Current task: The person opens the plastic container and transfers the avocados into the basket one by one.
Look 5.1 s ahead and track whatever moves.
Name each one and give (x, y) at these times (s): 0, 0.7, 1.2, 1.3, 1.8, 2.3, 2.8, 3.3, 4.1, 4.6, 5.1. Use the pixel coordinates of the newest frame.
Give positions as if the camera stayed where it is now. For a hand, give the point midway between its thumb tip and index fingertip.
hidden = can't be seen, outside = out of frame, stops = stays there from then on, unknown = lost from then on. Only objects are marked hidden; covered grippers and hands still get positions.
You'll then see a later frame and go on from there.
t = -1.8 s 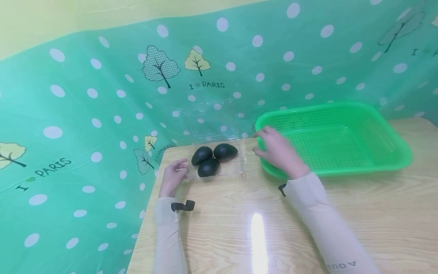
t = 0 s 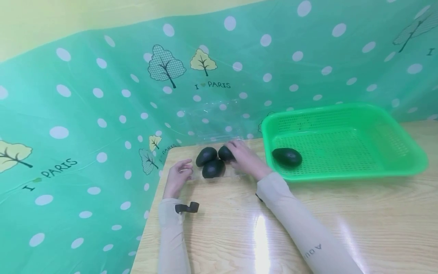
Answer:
dark avocado: (228, 153) (226, 153) (225, 153) (225, 153) (225, 153) (225, 153) (224, 153) (224, 153) (223, 149) (224, 144) (232, 142)
right hand: (225, 154) (221, 155) (221, 153) (221, 153) (221, 153) (221, 153) (220, 154) (221, 154) (219, 150) (220, 144) (226, 142)

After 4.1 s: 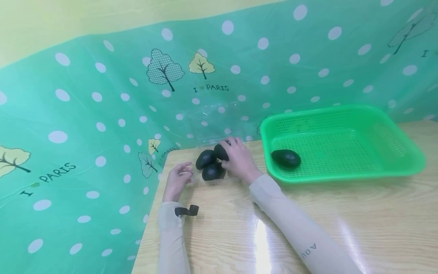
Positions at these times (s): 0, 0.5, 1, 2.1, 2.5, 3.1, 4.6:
dark avocado: (222, 151) (223, 147) (231, 145) (262, 145) (268, 148) (276, 152) (285, 163)
right hand: (218, 152) (219, 147) (225, 144) (256, 145) (262, 148) (271, 152) (280, 164)

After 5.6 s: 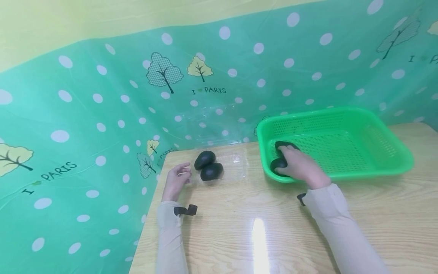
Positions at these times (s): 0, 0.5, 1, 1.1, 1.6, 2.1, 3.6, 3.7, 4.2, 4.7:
right hand: (275, 159) (272, 153) (258, 149) (255, 150) (242, 153) (230, 160) (206, 169) stops

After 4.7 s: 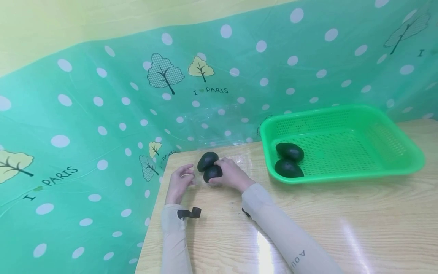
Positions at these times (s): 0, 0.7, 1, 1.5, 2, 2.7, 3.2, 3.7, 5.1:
dark avocado: (214, 174) (214, 173) (213, 173) (214, 170) (215, 167) (220, 163) (226, 160) (232, 159) (269, 155)
right hand: (209, 174) (209, 174) (210, 173) (210, 170) (209, 168) (214, 163) (220, 160) (228, 158) (265, 155)

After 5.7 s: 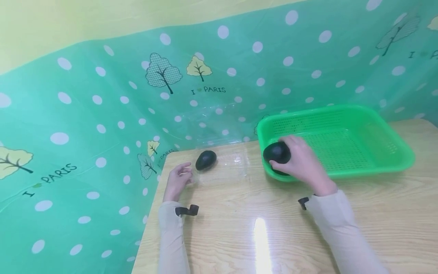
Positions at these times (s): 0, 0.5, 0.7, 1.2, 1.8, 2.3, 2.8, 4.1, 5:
dark avocado: (277, 153) (287, 152) (290, 151) (296, 152) (303, 153) (307, 155) (307, 158) (309, 162) (316, 166)
right hand: (274, 153) (283, 151) (286, 151) (292, 152) (299, 154) (303, 155) (304, 159) (304, 163) (301, 153)

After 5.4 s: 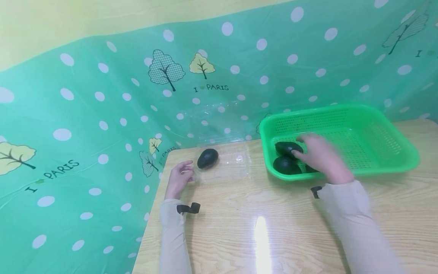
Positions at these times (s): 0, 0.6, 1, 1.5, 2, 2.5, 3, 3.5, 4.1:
right hand: (293, 147) (269, 144) (253, 147) (236, 147) (226, 149) (218, 155) (213, 158) (204, 160) (202, 161)

